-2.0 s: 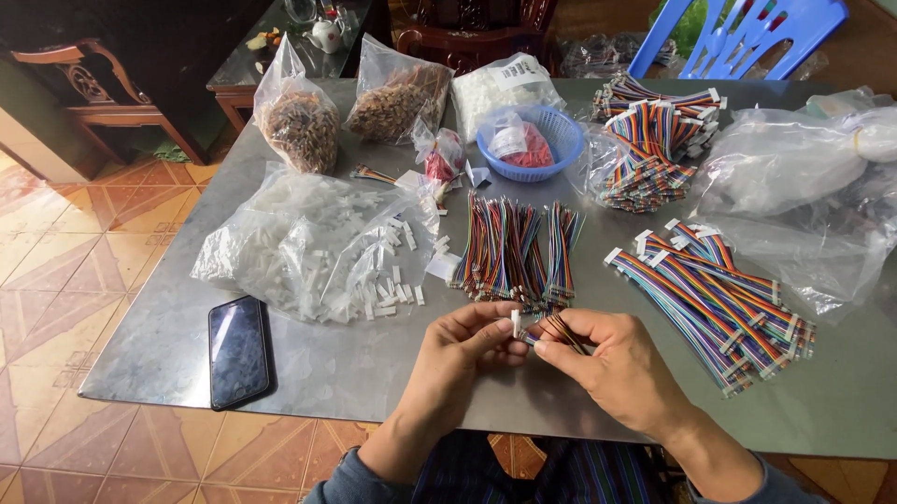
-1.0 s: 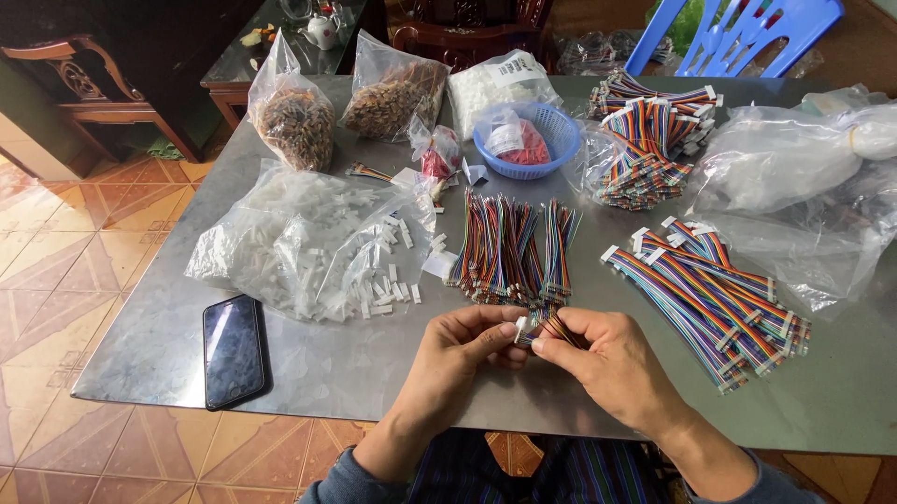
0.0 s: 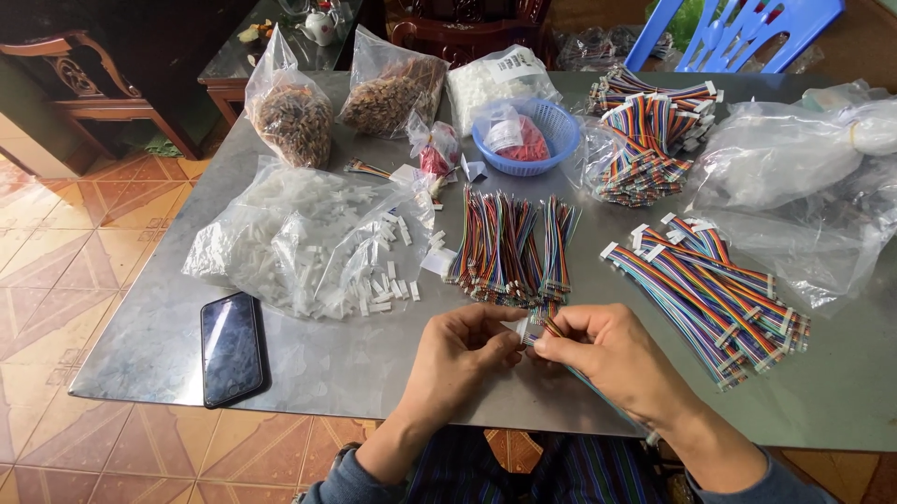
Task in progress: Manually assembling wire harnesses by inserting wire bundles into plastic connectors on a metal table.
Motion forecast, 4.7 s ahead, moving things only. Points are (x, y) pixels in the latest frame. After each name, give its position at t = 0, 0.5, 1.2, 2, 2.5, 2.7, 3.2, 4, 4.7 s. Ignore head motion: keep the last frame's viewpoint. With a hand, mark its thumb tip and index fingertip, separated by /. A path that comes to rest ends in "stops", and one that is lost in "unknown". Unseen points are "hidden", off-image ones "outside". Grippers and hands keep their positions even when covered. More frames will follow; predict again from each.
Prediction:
rainbow ribbon cable: (583, 375) (560, 337) (555, 337) (547, 331) (580, 341) (573, 310) (535, 283) (531, 285) (560, 314)
white plastic connector: (524, 329) (523, 330) (518, 326) (523, 319) (560, 270) (584, 242) (530, 206) (514, 205) (560, 240)
left hand: (514, 337)/(526, 319) (519, 335)/(528, 321) (509, 331)/(523, 317) (524, 325)/(525, 340) (555, 351)/(550, 332) (580, 381)/(575, 396) (548, 350)/(529, 370) (548, 348)/(527, 361) (564, 382)/(528, 391)
right hand: (536, 343)/(549, 364) (531, 341)/(536, 360) (528, 344)/(532, 360) (529, 337)/(527, 354) (563, 299)/(552, 302) (596, 285)/(574, 291) (537, 334)/(540, 341) (541, 330)/(551, 338) (585, 285)/(584, 277)

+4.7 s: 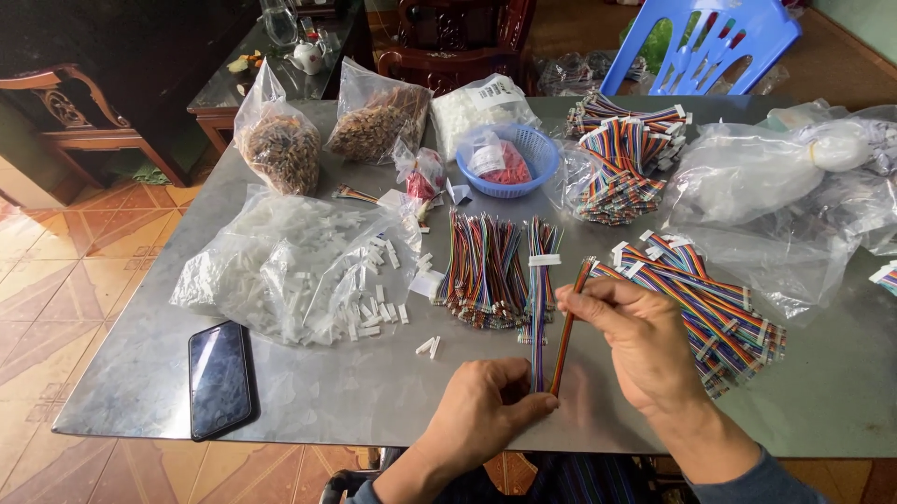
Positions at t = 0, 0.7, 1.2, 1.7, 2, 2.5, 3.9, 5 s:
rainbow ribbon cable: (547, 333) (556, 428) (557, 417) (557, 414) (557, 417) (576, 400) (562, 407) (535, 365)
white plastic connector: (544, 260) hidden hidden (477, 380) (488, 377) (505, 373) (503, 339) (508, 339)
left hand: (553, 401)/(518, 411) (522, 350)/(513, 361) (517, 345)/(508, 356) (512, 347)/(504, 359) (518, 349)/(509, 361) (512, 373)/(517, 369) (499, 340)/(505, 330) (508, 345)/(508, 335)
right hand: (569, 304)/(568, 296) (518, 372)/(525, 384) (520, 363)/(522, 374) (519, 359)/(518, 367) (519, 362)/(515, 371) (549, 330)/(544, 337) (520, 343)/(517, 352) (523, 344)/(520, 354)

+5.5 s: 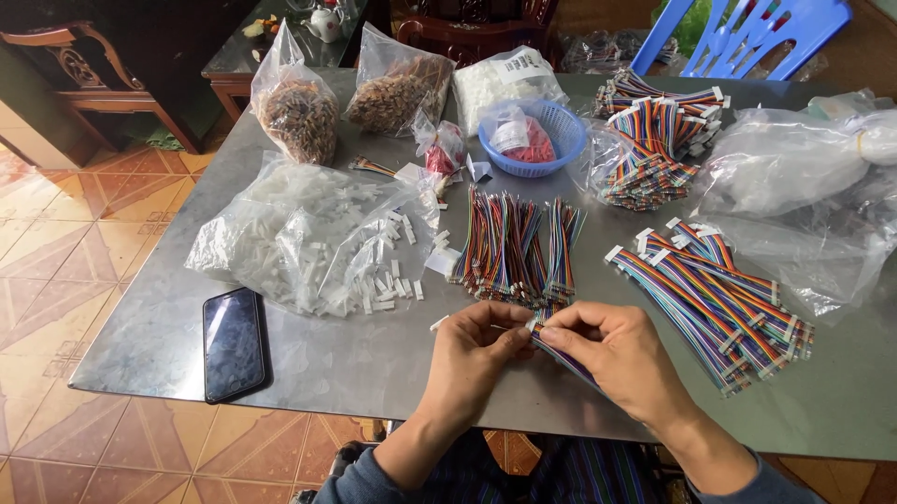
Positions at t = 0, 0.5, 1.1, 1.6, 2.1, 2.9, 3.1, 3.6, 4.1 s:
rainbow ribbon cable: (568, 361) (552, 354) (555, 340) (580, 372) (686, 322) stops
white plastic connector: (533, 323) (531, 324) (532, 327) (512, 321) (630, 266) stops
rainbow ribbon cable: hidden hidden hidden (557, 266) (557, 266) (559, 258) (554, 265) (542, 272) (564, 288)
left hand: (530, 328)/(530, 320) (530, 325)/(532, 329) (525, 320)/(524, 330) (520, 316)/(512, 343) (527, 313)/(523, 336) (547, 326)/(538, 327) (543, 334)/(535, 344) (535, 332)/(525, 342) (543, 351)/(534, 363)
right hand: (543, 332)/(540, 341) (540, 332)/(536, 344) (539, 345)/(536, 336) (538, 354)/(553, 373) (630, 277)/(635, 274) (554, 311)/(563, 320) (542, 327)/(541, 337) (548, 323)/(556, 337) (530, 340)/(533, 347)

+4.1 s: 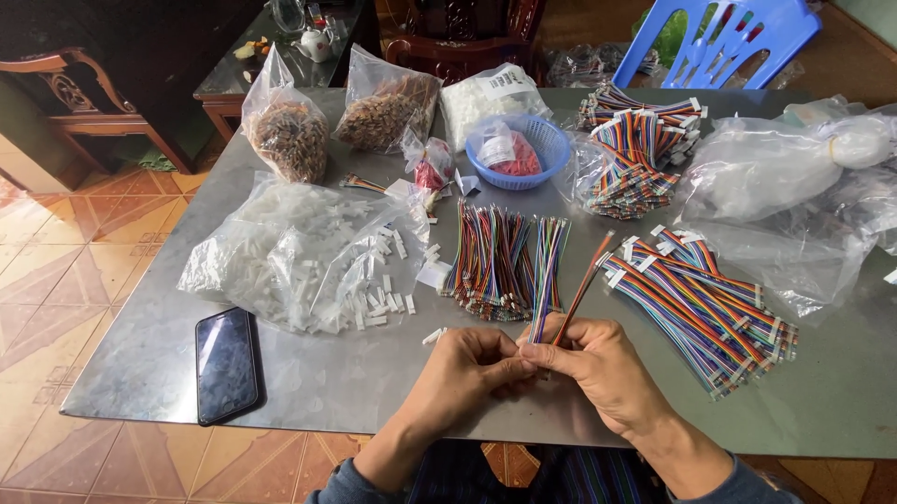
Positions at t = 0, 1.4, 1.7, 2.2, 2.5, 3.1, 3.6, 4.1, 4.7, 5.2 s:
rainbow ribbon cable: (552, 298) (574, 411) (579, 408) (598, 389) (603, 386) (604, 384) (594, 385) (581, 372) (568, 367) (571, 367)
white plastic connector: hidden hidden hidden hidden (438, 339) (477, 335) (512, 331) (504, 319) (512, 327) (516, 330)
left hand: (535, 361)/(526, 373) (535, 352)/(528, 356) (531, 349)/(520, 359) (443, 325)/(444, 302) (450, 348)/(440, 329) (468, 333)/(463, 338) (513, 337)/(518, 327) (504, 320)/(516, 295) (507, 324)/(519, 310) (507, 326)/(517, 315)
right hand: (521, 351)/(524, 357) (520, 370)/(542, 383) (528, 364)/(552, 381) (536, 335)/(542, 343) (542, 337)/(549, 345) (542, 337)/(567, 352) (536, 337)/(533, 346) (537, 336)/(546, 356) (523, 345)/(519, 356) (521, 347)/(531, 363)

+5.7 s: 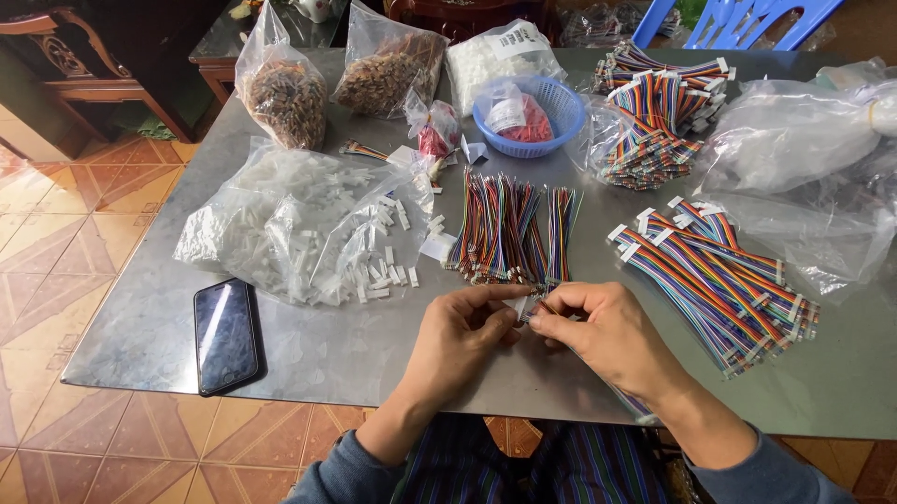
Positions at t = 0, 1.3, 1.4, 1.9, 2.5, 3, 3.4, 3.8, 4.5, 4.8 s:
rainbow ribbon cable: (589, 361) (563, 328) (563, 328) (549, 313) (573, 292) (542, 267) (571, 301) (569, 377) (572, 399) (569, 380)
white plastic connector: (523, 308) (520, 311) (520, 311) (523, 297) (582, 219) (527, 191) (575, 226) (503, 311) (498, 336) (496, 348)
left hand: (511, 317)/(523, 292) (512, 316)/(523, 296) (515, 317)/(524, 297) (521, 302)/(527, 320) (575, 364)/(556, 379) (550, 337)/(530, 354) (566, 377)/(524, 382) (547, 322)/(540, 273) (537, 328)/(527, 334) (531, 315)/(521, 325)
right hand: (527, 319)/(541, 340) (530, 321)/(526, 331) (530, 320)/(527, 332) (528, 315)/(537, 342) (591, 263)/(560, 272) (545, 314)/(547, 321) (587, 272)/(594, 278) (551, 319)/(552, 329) (533, 347)/(556, 366) (537, 323)/(533, 333)

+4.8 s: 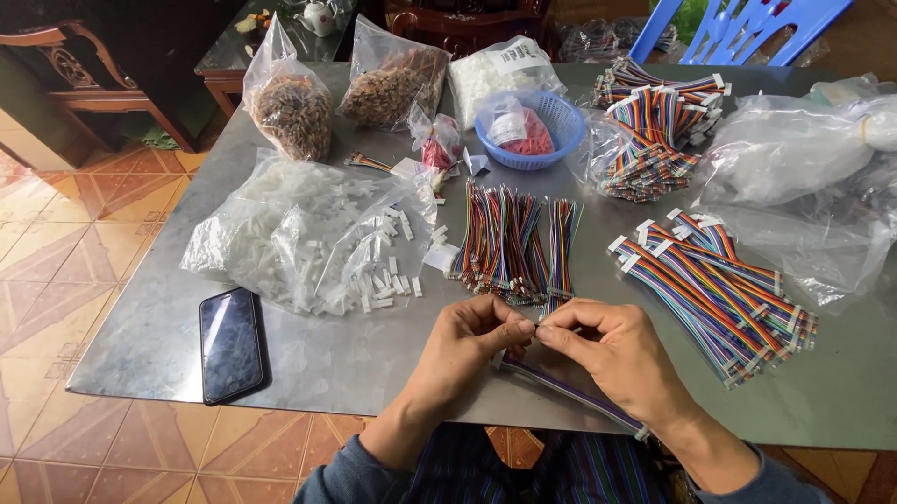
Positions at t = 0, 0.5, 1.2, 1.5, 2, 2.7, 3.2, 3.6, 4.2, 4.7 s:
rainbow ribbon cable: (570, 391) (587, 388) (574, 371) (575, 371) (565, 359) (557, 344) (557, 349) (546, 338) (588, 366) (714, 291)
white plastic connector: (498, 358) (514, 354) (519, 318) (521, 320) (527, 317) (527, 315) (526, 317) (526, 320) (523, 312) (661, 246)
left hand: (532, 325)/(523, 335) (526, 332)/(525, 335) (515, 314)/(521, 303) (516, 315)/(522, 308) (526, 325)/(527, 308) (523, 322)/(527, 308) (524, 324)/(526, 311) (520, 323)/(523, 312) (523, 309)/(522, 331) (526, 316)/(529, 326)
right hand: (539, 333)/(535, 343) (552, 317)/(549, 327) (539, 318)/(533, 326) (540, 320)/(537, 331) (545, 321)/(542, 330) (539, 322)/(532, 331) (537, 322)/(538, 340) (532, 325)/(533, 339) (539, 329)/(555, 352) (547, 287)/(572, 267)

